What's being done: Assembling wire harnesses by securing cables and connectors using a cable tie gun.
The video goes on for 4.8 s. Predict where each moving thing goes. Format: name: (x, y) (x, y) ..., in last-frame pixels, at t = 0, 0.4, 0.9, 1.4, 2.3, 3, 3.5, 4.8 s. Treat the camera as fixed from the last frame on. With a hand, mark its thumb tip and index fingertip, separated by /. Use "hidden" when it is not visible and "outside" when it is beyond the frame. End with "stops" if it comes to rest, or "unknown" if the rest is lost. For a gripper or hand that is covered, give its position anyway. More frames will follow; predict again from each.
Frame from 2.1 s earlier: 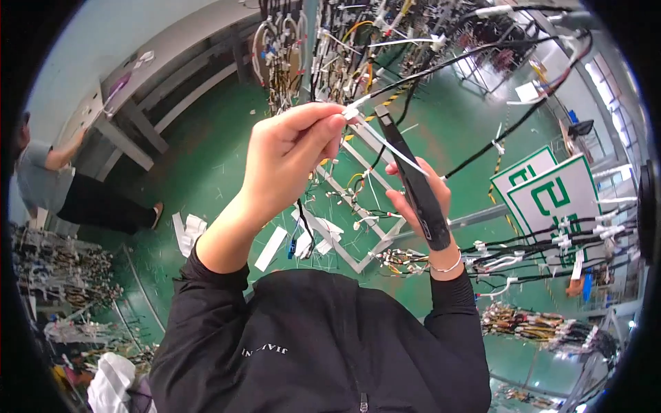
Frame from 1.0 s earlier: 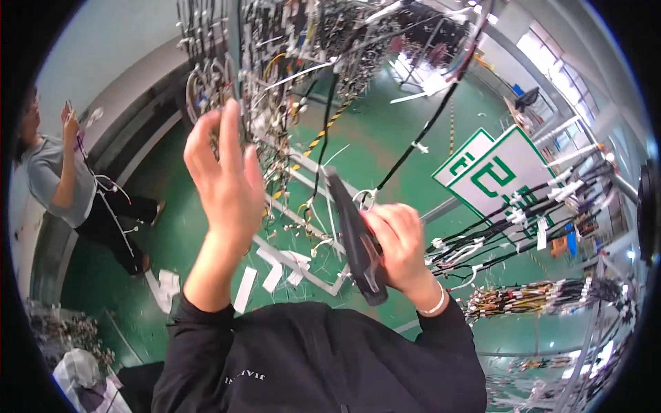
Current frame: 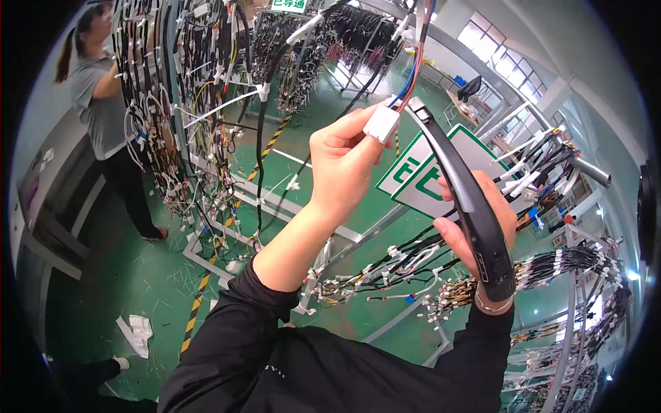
black and red cable tie gun: (470, 201) (467, 201) (386, 258) (365, 233) (357, 250) (363, 211) (343, 238) (290, 260)
black wire harness with white connectors: (415, 67) (408, 76) (329, 112) (318, 139) (328, 128) (295, 65) (285, 75) (187, 199)
left hand: (389, 124)/(395, 121) (370, 123)/(381, 101) (303, 173)/(294, 152) (258, 206)/(278, 202) (270, 197)/(264, 204) (255, 146)/(261, 119) (246, 158)/(245, 136) (173, 257)/(170, 249)
right hand: (436, 219)/(451, 176) (440, 210)/(456, 188) (398, 252)/(397, 231) (345, 242)/(346, 216) (336, 262)/(341, 241) (333, 231)/(338, 193) (318, 251)/(324, 213) (280, 273)/(276, 252)

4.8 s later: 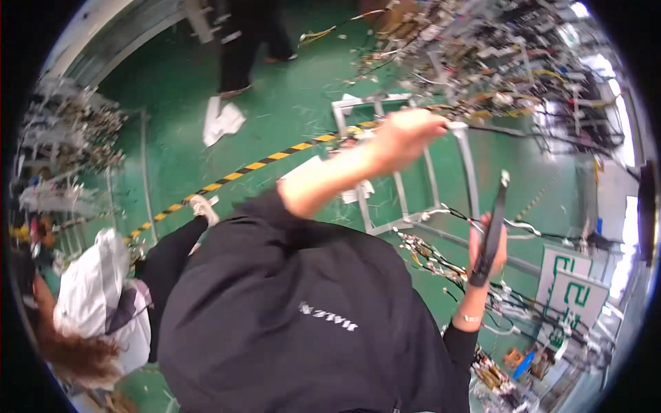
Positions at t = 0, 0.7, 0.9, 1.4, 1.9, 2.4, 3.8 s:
black and red cable tie gun: (492, 232) (455, 214) (458, 216) (421, 246) (402, 235) (408, 212) (438, 192)
black wire harness with white connectors: (516, 132) (532, 120) (525, 120) (465, 186) (459, 127) (454, 123) (458, 152)
left hand: (440, 135)/(445, 126) (437, 126)/(435, 138) (439, 124)/(438, 136) (347, 183)/(352, 187) (359, 157)/(368, 155) (368, 149)/(375, 148) (358, 209)/(364, 204)
right hand: (474, 230)/(489, 217) (434, 211)/(451, 194) (437, 207)/(452, 207) (398, 249)/(413, 227) (375, 236)/(396, 213) (386, 210)/(403, 213) (439, 182)/(433, 172)

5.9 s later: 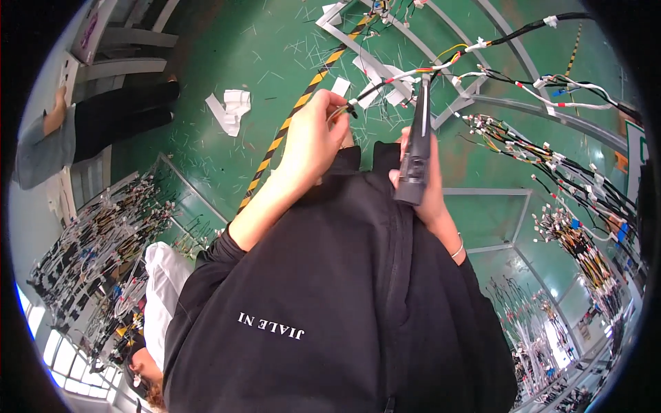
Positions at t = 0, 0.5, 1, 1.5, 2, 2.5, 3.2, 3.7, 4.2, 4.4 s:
black and red cable tie gun: (417, 145) (415, 161) (419, 166) (419, 168) (425, 164) (424, 167) hidden hidden hidden hidden
black wire harness with white connectors: (475, 46) (448, 32) (466, 47) (466, 40) (465, 32) (476, 38) hidden hidden hidden hidden
left hand: (344, 113)/(340, 103) (346, 97)/(346, 102) (352, 84)/(360, 95) (362, 85)/(365, 94) (370, 87)/(372, 92) (373, 87)/(375, 95) unknown
right hand: (397, 166)/(409, 133) (395, 184)/(396, 145) (403, 179)/(406, 148) (401, 194)/(397, 155) (395, 177)/(405, 165) (398, 175)/(408, 167) unknown

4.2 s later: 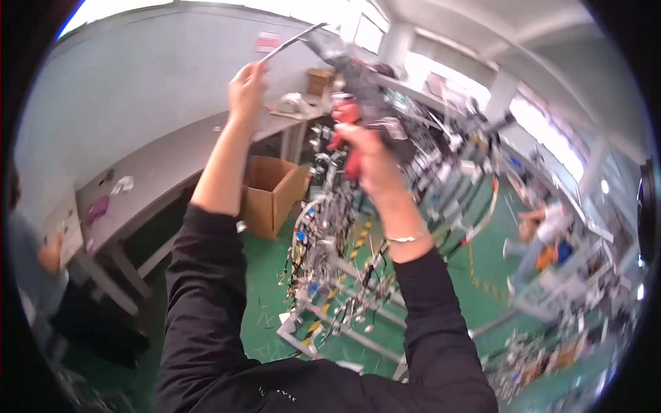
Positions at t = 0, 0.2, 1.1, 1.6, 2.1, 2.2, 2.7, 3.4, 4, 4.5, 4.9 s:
black and red cable tie gun: (367, 108) (339, 226) (503, 212) (525, 212) (538, 208) (540, 221) (511, 358) hidden (599, 230) (632, 174) (595, 247)
black wire harness with white connectors: (294, 39) (271, 91) (294, 127) stops
black wire harness with white connectors: hidden (469, 188) (482, 163) (473, 127) (498, 142) (498, 157) (562, 297) (618, 272) (542, 268) (556, 172) (560, 203)
left hand: (252, 68)/(260, 74) (267, 106)/(269, 107) (412, 96)/(429, 96) (386, 165)/(400, 164) (381, 206)/(391, 213) (380, 208)/(383, 219) (631, 133)/(631, 146) (619, 107)/(623, 115) (413, 266)/(421, 268) (446, 216)/(462, 200) (512, 316)/(514, 310)
right hand: (334, 135)/(329, 118) (335, 223)/(344, 206) (482, 210)/(491, 192) (500, 208)/(512, 187) (515, 199)/(521, 192) (516, 212)/(525, 203) (483, 355)/(503, 338) unknown

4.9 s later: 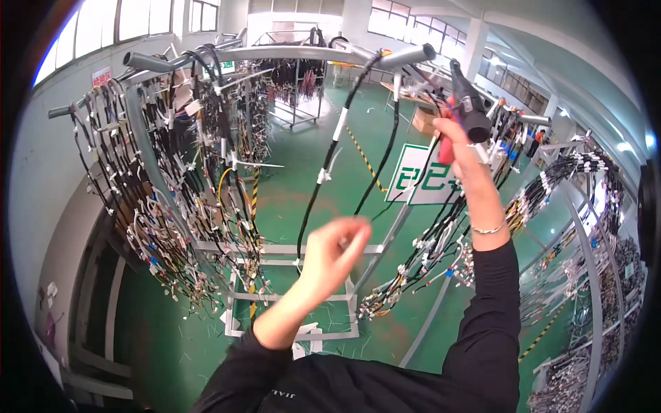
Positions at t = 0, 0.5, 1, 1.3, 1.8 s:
black and red cable tie gun: (467, 103) (460, 99) (552, 104) (508, 164) (462, 109)
black wire harness with white connectors: (367, 72) (362, 84) (368, 105) (365, 100) (354, 101)
left hand: (363, 234)/(364, 225) (409, 117)/(401, 101) (424, 122)/(387, 94) (386, 92)/(393, 89) (380, 101)/(371, 91)
right hand: (434, 119)/(446, 102) (447, 98)/(473, 94) (539, 119)/(519, 64) (493, 203)/(474, 152) (455, 138)/(437, 108)

